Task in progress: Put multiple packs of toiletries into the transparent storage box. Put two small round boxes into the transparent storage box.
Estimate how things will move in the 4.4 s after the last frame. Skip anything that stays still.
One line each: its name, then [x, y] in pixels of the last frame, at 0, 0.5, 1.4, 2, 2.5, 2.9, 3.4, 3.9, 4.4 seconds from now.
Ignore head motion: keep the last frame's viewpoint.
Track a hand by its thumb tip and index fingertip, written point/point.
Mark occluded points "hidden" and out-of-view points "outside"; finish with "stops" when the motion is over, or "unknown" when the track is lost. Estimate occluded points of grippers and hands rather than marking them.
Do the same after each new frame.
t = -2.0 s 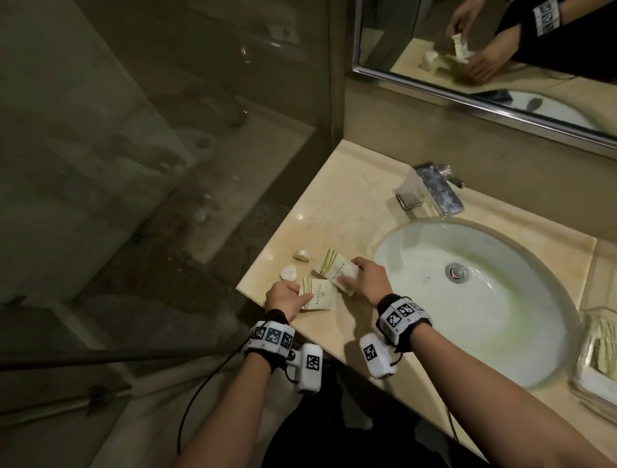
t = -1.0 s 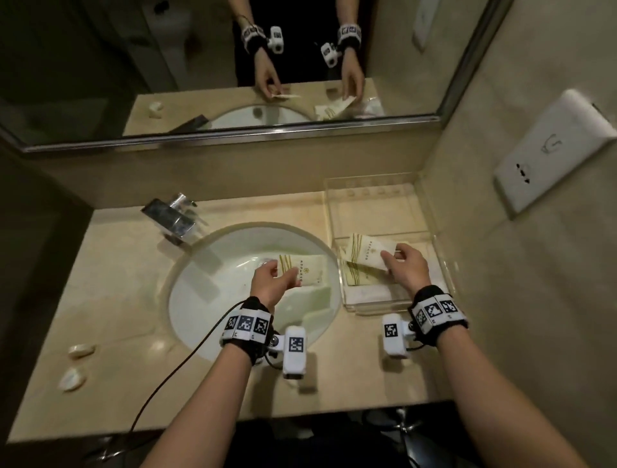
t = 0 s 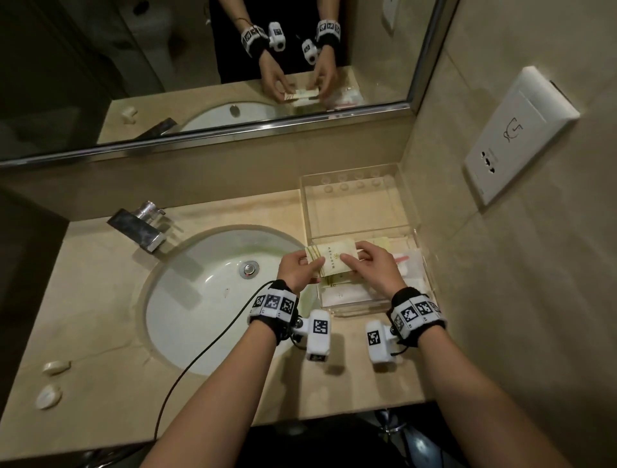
pale yellow striped toiletry sachet: [333, 258] [351, 264] [353, 268] [350, 269] stops
small round white box: [48, 397] [48, 397] [48, 397] [48, 397] [48, 397] [48, 397] [46, 397] [54, 388] [121, 309]
small round white box: [56, 367] [56, 367] [56, 367] [56, 367] [56, 367] [56, 367] [56, 367] [52, 358] [134, 295]
clear packet with white pad and red stick: [399, 261] [399, 261] [374, 264] [377, 261] [383, 267] stops
left hand: [322, 261]/[317, 256] [349, 277]/[345, 253] [342, 281]/[348, 254] [340, 283]/[342, 254] [277, 271]/[277, 265] [116, 348]/[119, 344] [44, 407]/[16, 409] [51, 397]/[32, 390] [113, 320]/[100, 307]
right hand: [344, 253]/[350, 247] [370, 260]/[373, 251] [369, 272]/[369, 259] [371, 267]/[384, 252] [308, 249]/[312, 246] [156, 311]/[161, 308] [48, 382]/[52, 362] [32, 372]/[44, 363] [124, 295]/[129, 295]

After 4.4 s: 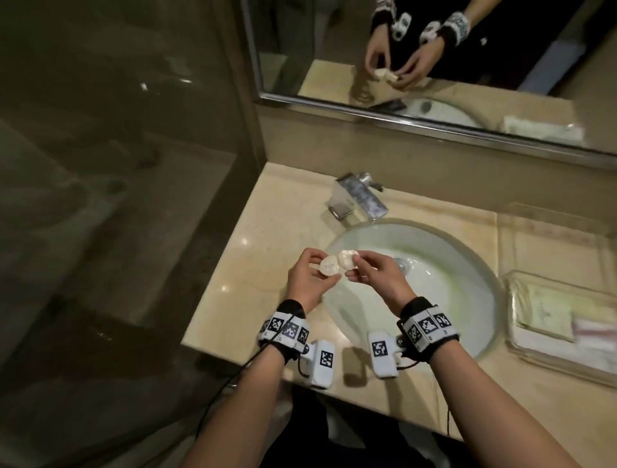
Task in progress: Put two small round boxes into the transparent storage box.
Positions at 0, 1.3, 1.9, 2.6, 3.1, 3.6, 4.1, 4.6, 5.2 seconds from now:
small round white box: [330, 265] [576, 294] [568, 299] [584, 303] [601, 299] [609, 308] [616, 315] [605, 308] [614, 307]
small round white box: [348, 259] [612, 305] [616, 312] [616, 312] hidden hidden hidden hidden outside
left hand: [339, 277]/[327, 259] [598, 310]/[591, 290] [582, 306]/[583, 293] [594, 302]/[585, 290] [599, 303]/[592, 296] [602, 306]/[603, 304] [616, 314]/[606, 304] [605, 323]/[601, 314] outside/[605, 316]
right hand: [354, 258]/[348, 258] outside/[611, 300] outside [616, 313]/outside [616, 306]/outside outside outside outside/[614, 310] outside

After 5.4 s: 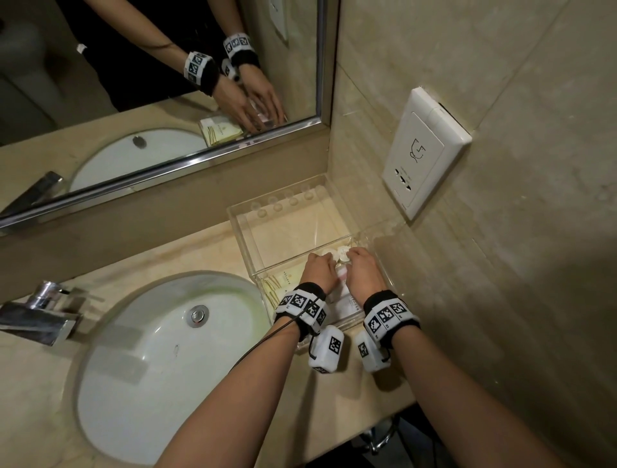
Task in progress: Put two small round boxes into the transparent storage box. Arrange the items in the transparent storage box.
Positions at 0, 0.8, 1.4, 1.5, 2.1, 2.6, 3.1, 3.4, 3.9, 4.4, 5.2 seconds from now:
pale yellow striped toiletry sachet: [300, 300] [300, 300] [303, 298] [303, 298] [285, 288] [300, 297] stops
small round white box: [331, 254] [328, 272] stops
small round white box: [344, 254] [344, 268] stops
clear packet with white pad and red stick: [331, 286] [331, 286] [320, 291] [321, 292] [319, 293] [319, 294] [334, 299] [330, 303] [325, 312] [333, 313] [321, 343]
left hand: [330, 260]/[332, 266] [280, 293]/[281, 282] [300, 312]/[298, 281] [301, 313]/[297, 281] [293, 303]/[278, 270] [301, 311]/[295, 279] [314, 301]/[308, 281] [303, 297]/[303, 283] [290, 314]/[294, 296] [294, 317]/[293, 294] [295, 300]/[287, 281]
right hand: [354, 267]/[349, 253] [342, 277]/[334, 268] [323, 294]/[308, 277] [321, 295]/[309, 276] [314, 286]/[311, 281] [320, 291]/[311, 284] [330, 295]/[332, 277] [327, 292]/[323, 277] [322, 296]/[317, 280] [338, 290]/[344, 266] [327, 287]/[319, 269]

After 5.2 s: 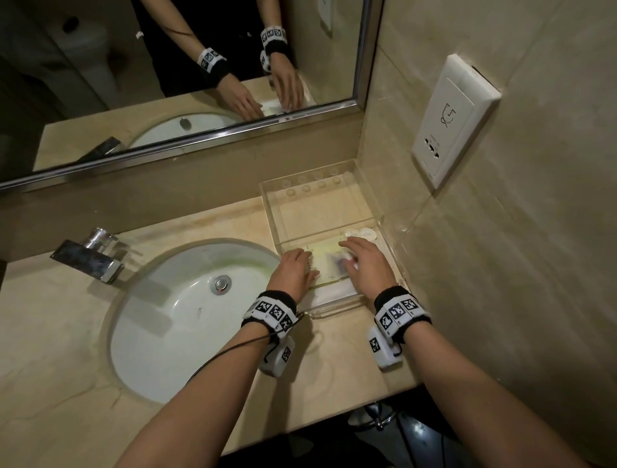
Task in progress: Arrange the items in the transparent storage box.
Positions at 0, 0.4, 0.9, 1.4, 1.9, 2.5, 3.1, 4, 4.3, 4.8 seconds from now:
pale yellow striped toiletry sachet: [324, 268] [321, 272] [299, 244] stops
clear packet with white pad and red stick: [345, 261] [346, 232] stops
transparent storage box drawer: [339, 266] [339, 266] [339, 266] [340, 268] [340, 267] [340, 264] [334, 246] [333, 239] [332, 243] [333, 247]
left hand: [315, 268]/[310, 252] [316, 261]/[307, 254] [307, 274]/[294, 263] [301, 304]/[284, 302] [300, 309]/[296, 302] [298, 302]/[298, 290] [292, 283]/[295, 274] [293, 271]/[286, 261] [295, 279]/[290, 268] [292, 282]/[289, 271]
right hand: [347, 260]/[342, 243] [339, 284]/[338, 280] [363, 278]/[366, 269] [376, 289]/[389, 294] [379, 285]/[381, 294] [381, 286]/[387, 281] [374, 265]/[378, 263] [362, 243]/[387, 261] [351, 241]/[356, 227] [341, 249]/[343, 230]

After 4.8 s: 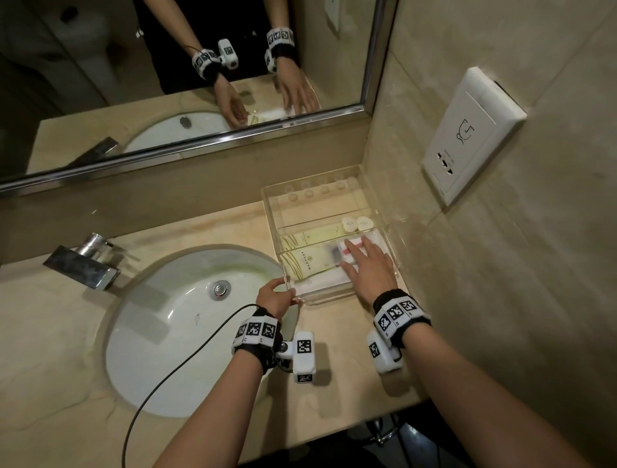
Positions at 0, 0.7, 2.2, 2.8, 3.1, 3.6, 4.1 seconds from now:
transparent storage box drawer: [336, 256] [335, 253] [336, 255] [336, 255] [336, 254] [337, 255] [332, 242]
left hand: [293, 293]/[290, 280] [297, 258]/[287, 276] [303, 279]/[289, 278] [299, 268]/[287, 277] [305, 269]/[288, 278] [298, 279]/[290, 280] [294, 268]/[287, 267]
right hand: [345, 260]/[348, 240] [330, 266]/[328, 244] [311, 274]/[305, 267] [313, 285]/[292, 254] [315, 275]/[297, 251] [366, 278]/[370, 295] [367, 255]/[383, 256]

